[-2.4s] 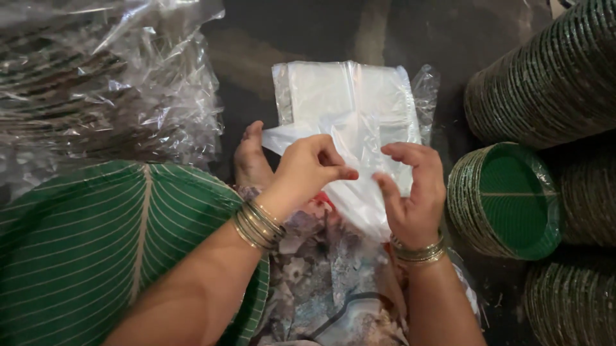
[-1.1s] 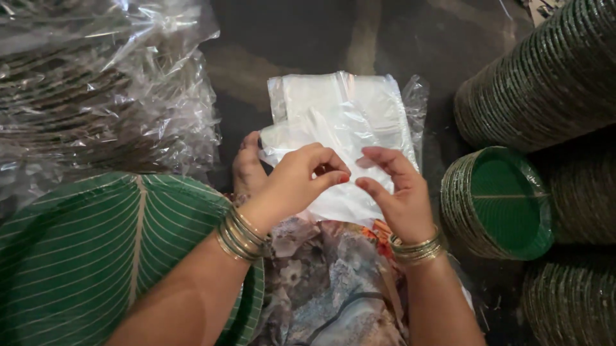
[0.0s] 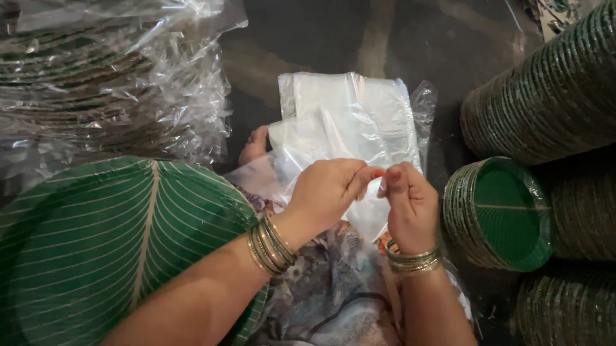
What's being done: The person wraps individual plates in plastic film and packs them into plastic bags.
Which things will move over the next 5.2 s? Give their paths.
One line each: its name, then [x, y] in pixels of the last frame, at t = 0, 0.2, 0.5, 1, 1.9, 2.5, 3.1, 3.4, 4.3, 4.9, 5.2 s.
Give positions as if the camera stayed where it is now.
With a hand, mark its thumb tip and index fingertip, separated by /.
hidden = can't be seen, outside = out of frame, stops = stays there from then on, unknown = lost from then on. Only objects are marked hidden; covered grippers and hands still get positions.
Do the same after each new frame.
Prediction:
clear plastic bag: [332, 192] [331, 194] [333, 194] [325, 196] [387, 185] [363, 177] [150, 139] [141, 131] [301, 265] [310, 187] outside
bunch of green leaf-print plates: [130, 259] [130, 259] [130, 259] [130, 259] [130, 259] [130, 259] [130, 259] [130, 259] [285, 258] [307, 211] outside
left hand: [371, 175]/[361, 188] [375, 181]/[368, 180] [377, 180]/[365, 189] [369, 192]/[356, 189] [306, 137]/[314, 116] [279, 127]/[311, 131] [13, 158]/[57, 129] [49, 174]/[62, 132] [118, 329]/[190, 279] [196, 204]/[179, 151] outside
right hand: [392, 171]/[384, 187] [390, 172]/[386, 175] [399, 171]/[388, 185] [375, 189]/[391, 164] [473, 189]/[480, 141] [455, 189]/[445, 170] [254, 125]/[233, 110] [241, 126]/[218, 116] [448, 319]/[447, 291] [363, 344]/[348, 312] unknown

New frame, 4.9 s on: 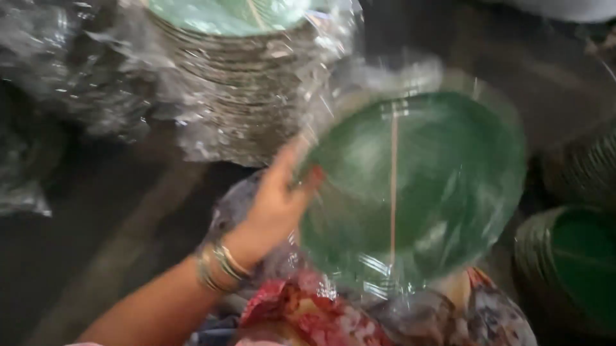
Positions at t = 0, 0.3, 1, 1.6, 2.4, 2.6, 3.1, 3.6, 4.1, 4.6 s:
clear plastic bag: [404, 178] outside hidden hidden hidden hidden hidden hidden hidden hidden
bunch of green leaf-print plates: [409, 187] outside hidden hidden hidden hidden hidden hidden hidden hidden
bunch of green leaf-print plates: hidden hidden [602, 293] [598, 251] [501, 283] [511, 295] [552, 316] [484, 325] [492, 323] [407, 227]
green leaf-print paper plate: hidden hidden hidden hidden hidden hidden hidden [546, 338] outside outside
left hand: [316, 177]/[309, 139] outside [386, 227]/[391, 214] [386, 221]/[393, 217] outside/[485, 284] outside/[496, 299] [434, 309]/[441, 244] [437, 313]/[452, 253] [422, 291]/[415, 239] [363, 210]/[373, 181]

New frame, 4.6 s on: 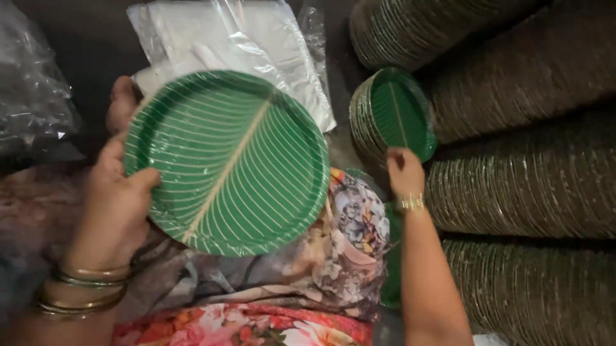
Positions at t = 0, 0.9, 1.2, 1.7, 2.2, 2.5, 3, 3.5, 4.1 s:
bunch of green leaf-print plates: [227, 163] [237, 173] [229, 173] [272, 184] [332, 249] [332, 245] [305, 206] [147, 165] [62, 202]
small bunch of green paper plates: [399, 113] [386, 101] [285, 119] [276, 204] [386, 306] [388, 304] hidden hidden hidden
green leaf-print paper plate: hidden hidden hidden hidden hidden hidden outside [457, 175] [450, 182]
left hand: [158, 172]/[152, 125] [169, 164]/[155, 116] [157, 181]/[160, 130] [160, 269]/[168, 201] outside/[310, 327] outside/[314, 331] [268, 335]/[250, 234] [7, 221]/outside outside
right hand: [388, 160]/[390, 153] [391, 124]/[403, 113] [332, 186]/[355, 178] [245, 317]/[237, 307] [387, 298]/[420, 335] [391, 310]/outside [427, 319]/[428, 325] [516, 221]/[519, 221] [485, 235]/[509, 237]

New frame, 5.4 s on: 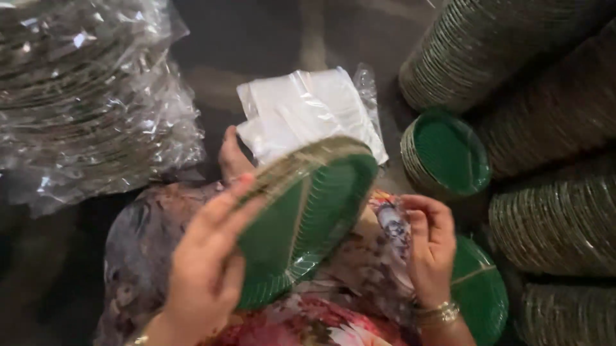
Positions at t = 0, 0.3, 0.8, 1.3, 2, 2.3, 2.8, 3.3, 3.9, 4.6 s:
bunch of green leaf-print plates: [298, 223] [328, 219] [308, 212] [247, 195] [146, 261] [136, 242] stops
green leaf-print paper plate: hidden hidden [394, 294] [420, 213] [442, 144] stops
clear plastic bag: hidden hidden hidden hidden hidden [302, 138] [286, 145] [300, 153] [297, 155] [308, 147]
left hand: [229, 246]/[248, 196] [281, 275]/[307, 237] [249, 233]/[242, 186] [173, 225]/[160, 172] [48, 280]/[3, 223] [43, 251]/outside [304, 155]/[305, 102] [315, 125]/[312, 124] [321, 126]/[314, 134] [295, 119]/[288, 118]
right hand: [417, 212]/[412, 201] [383, 218]/[401, 196] [441, 265]/[480, 263] unknown

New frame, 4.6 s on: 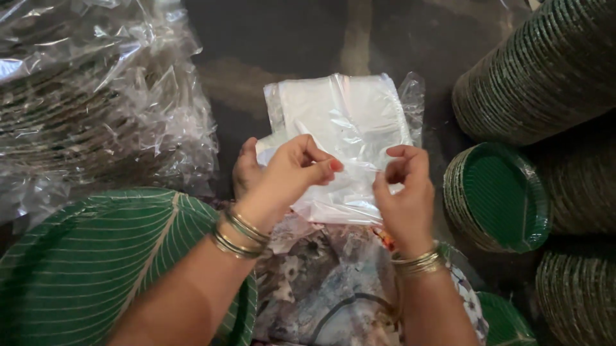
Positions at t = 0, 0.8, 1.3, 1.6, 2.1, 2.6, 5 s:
bunch of green leaf-print plates: [130, 286] [130, 286] [130, 286] [130, 286] [130, 286] [130, 286] outside
clear plastic bag: [342, 187] [400, 173] [360, 184] [313, 184] [191, 193] [171, 135] outside
left hand: [331, 163]/[323, 161] [301, 138]/[305, 127] [325, 143]/[327, 136] [215, 147]/[200, 142] [211, 257]/[213, 237] [2, 181]/[19, 150] outside
right hand: [375, 175]/[387, 156] [507, 183]/[518, 150] [435, 220]/[443, 203] [414, 199]/[404, 162] [288, 222]/[247, 172] [267, 153]/[218, 115] unknown

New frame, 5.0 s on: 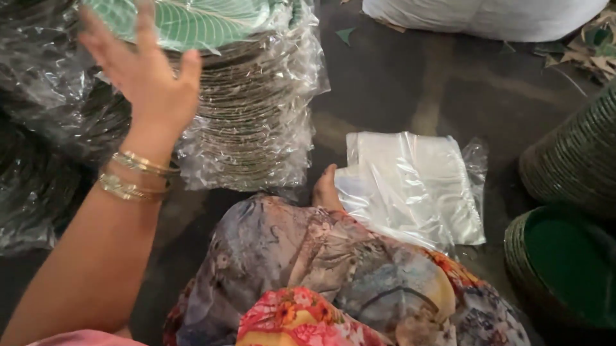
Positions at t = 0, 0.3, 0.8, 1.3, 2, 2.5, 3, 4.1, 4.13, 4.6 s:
green leaf-print paper plate: hidden hidden [565, 337] [384, 197] [386, 176] [379, 180] [352, 177] [387, 207] [388, 208] [345, 206]
small bunch of green paper plates: hidden hidden hidden hidden [535, 231] [472, 163] [404, 229] [415, 238] [415, 239] [354, 214]
green leaf-print paper plate: hidden hidden hidden hidden hidden hidden hidden [433, 267] [432, 268] [454, 286]
left hand: [193, 57]/[154, 25] [234, 57]/[216, 37] [379, 212]/[384, 205] [337, 205]/[340, 184] [345, 200]/[347, 178] [343, 199]/[347, 161] [335, 263]/[367, 206] [367, 314]/[384, 239] [366, 312]/[384, 238] [306, 225]/[310, 181]

